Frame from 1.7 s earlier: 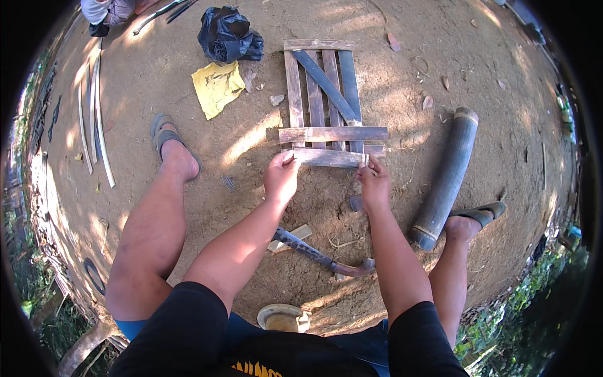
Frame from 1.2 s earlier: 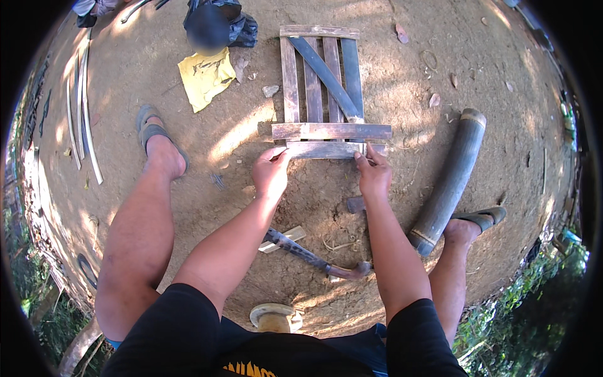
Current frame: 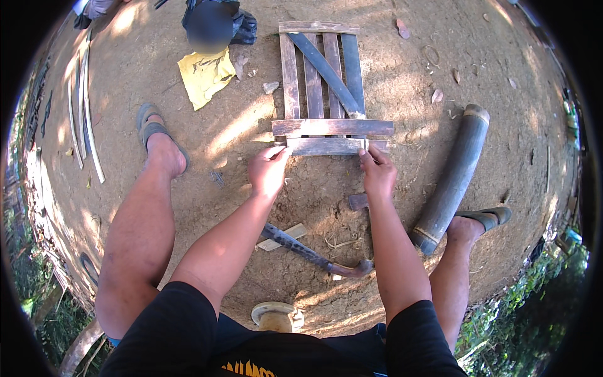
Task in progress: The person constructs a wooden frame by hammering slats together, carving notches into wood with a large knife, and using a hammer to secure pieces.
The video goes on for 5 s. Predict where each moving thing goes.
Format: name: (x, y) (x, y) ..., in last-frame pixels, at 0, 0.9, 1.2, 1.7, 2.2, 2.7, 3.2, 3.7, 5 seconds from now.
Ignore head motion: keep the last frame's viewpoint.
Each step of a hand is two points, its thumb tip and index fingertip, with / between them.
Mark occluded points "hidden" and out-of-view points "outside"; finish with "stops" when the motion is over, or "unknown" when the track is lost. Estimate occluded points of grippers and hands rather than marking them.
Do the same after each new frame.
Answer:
left hand: (286, 150)/(285, 146) (286, 151)/(283, 149) (288, 151)/(285, 149) (289, 150)/(287, 147) (287, 150)/(284, 148) (268, 180)/(266, 182) (222, 172)/(221, 175) (223, 169)/(222, 173) (349, 152)/(349, 148)
right hand: (361, 151)/(367, 147) (359, 151)/(364, 148) (359, 151)/(364, 147) (359, 150)/(363, 148) (357, 153)/(369, 145) (382, 192)/(392, 184) (373, 217)/(379, 210) (370, 217)/(377, 210) (372, 220)/(376, 215)

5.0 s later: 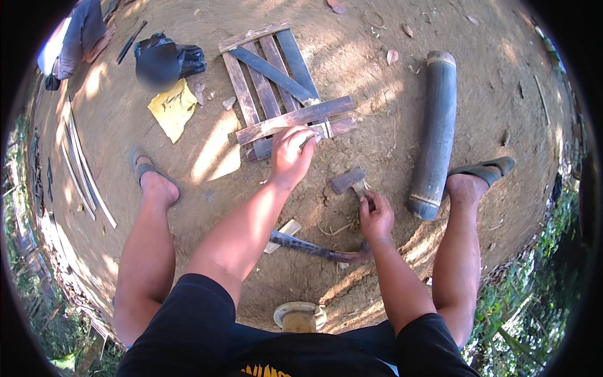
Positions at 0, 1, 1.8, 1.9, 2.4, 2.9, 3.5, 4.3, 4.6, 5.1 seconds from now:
hatchet with wooden handle: (361, 191) (361, 191) (368, 200) (367, 198) (355, 162) (346, 163) (347, 161) (356, 152) (358, 149) (348, 157)
small metal nail: (316, 138) (317, 133) (326, 132) (325, 133) (329, 131) (327, 130) (328, 130) (329, 129) (328, 129) hidden
right hand: (365, 199)/(368, 194) (361, 196)/(365, 194) (372, 228)/(385, 212) (372, 230)/(383, 214) (352, 198)/(361, 183) (350, 195)/(358, 176) (352, 190)/(360, 170) (354, 190)/(362, 165) (356, 190)/(366, 165) (356, 192)/(363, 169)

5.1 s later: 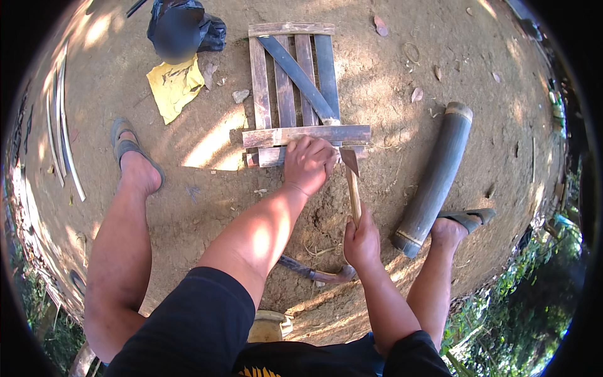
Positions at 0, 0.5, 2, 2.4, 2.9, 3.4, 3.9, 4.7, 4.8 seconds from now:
short bamboo slat: (277, 156) (278, 156) (317, 152) (319, 152) (312, 159) (387, 204) (440, 187) (447, 191) (446, 190)
hatchet with wooden handle: (353, 186) (369, 183) (354, 190) (361, 192) (361, 194) (438, 226) (459, 221) (462, 221) (468, 224)
left hand: (333, 156)/(330, 155) (326, 163)/(330, 147) (308, 166)/(316, 151) (309, 165)/(316, 150) (302, 171)/(311, 151) (380, 218)/(382, 189) (432, 192)/(427, 174) (437, 194)/(432, 178) (436, 193)/(432, 175)
right hand: (351, 220)/(362, 199) (354, 212)/(365, 202) (342, 219)/(356, 206) (347, 219)/(358, 208) (346, 224)/(358, 214) (407, 253)/(421, 242) (437, 240)/(451, 233) (446, 244)/(460, 238) (451, 242)/(462, 236)

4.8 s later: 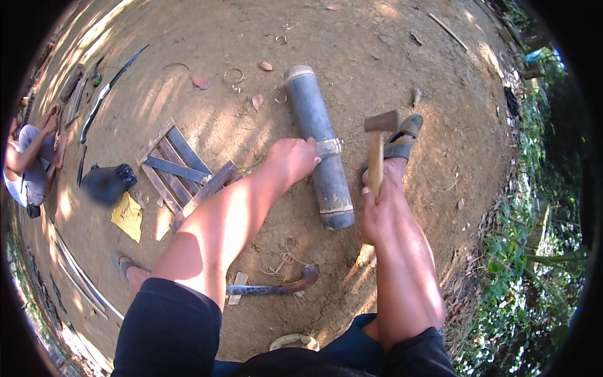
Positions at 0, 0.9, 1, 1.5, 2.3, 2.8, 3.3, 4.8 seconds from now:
short bamboo slat: (324, 148) (325, 148) (329, 148) (283, 175) (242, 228) (221, 220) (221, 207) (217, 211)
hatchet with wooden handle: (376, 154) (395, 141) (356, 165) (368, 152) (271, 169) (273, 196) (265, 210) (265, 210)
left hand: (316, 159)/(304, 149) (317, 159)/(305, 151) (321, 158)/(308, 151) (275, 164)/(301, 182) (245, 244)/(228, 223) (223, 235)/(208, 221) (221, 220)/(211, 205) (210, 237)/(190, 229)
right hand: (371, 184)/(382, 169) (370, 179)/(391, 162) (359, 192)/(373, 176) (346, 183)/(352, 172) (252, 220)/(282, 187) (262, 237)/(283, 214) (259, 249)/(279, 225) (260, 246)/(276, 229)

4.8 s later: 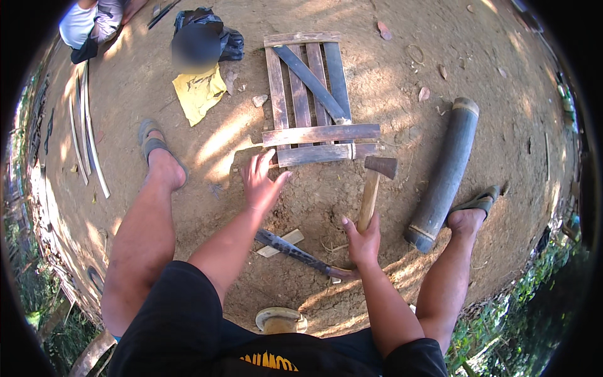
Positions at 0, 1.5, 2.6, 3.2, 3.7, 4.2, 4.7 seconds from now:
short bamboo slat: (318, 155) (339, 151) hidden (342, 152) (342, 152) (318, 156) (318, 156)
hatchet with wooden handle: (370, 190) (369, 191) (383, 160) (377, 177) (394, 187) (379, 207) (374, 205)
left hand: (289, 174)/(271, 150) (333, 124)/(319, 99) unknown
right hand: (344, 220)/(365, 213) (360, 224)/(374, 204) (376, 201)/(389, 177) (380, 211)/(387, 196) (369, 212)/(378, 196) (375, 238)/(384, 223) (373, 238)/(386, 219)

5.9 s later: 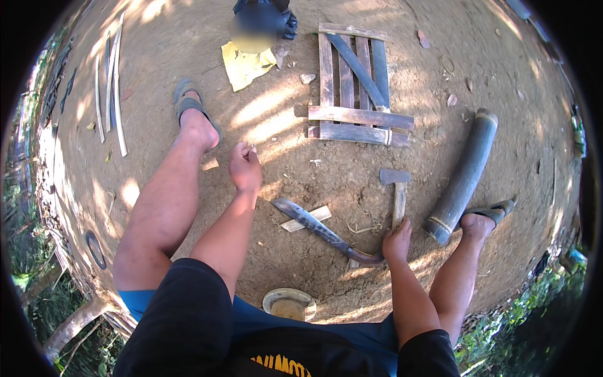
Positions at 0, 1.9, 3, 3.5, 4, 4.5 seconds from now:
hatchet with wooden handle: (399, 199) (397, 202) (354, 171) (362, 172) (359, 164) (352, 166)
small metal nail: (250, 148) (322, 133) (329, 135) (332, 134) (331, 134) hidden
left hand: (252, 149)/(250, 147) (323, 133)/(321, 130) (327, 138)/(325, 133) (327, 138)/(326, 133) (327, 138)/(327, 132) (327, 141)/(325, 117)
right hand: (390, 230)/(408, 215) (388, 233)/(405, 218) (356, 208)/(361, 194) (349, 202)/(361, 183) stops

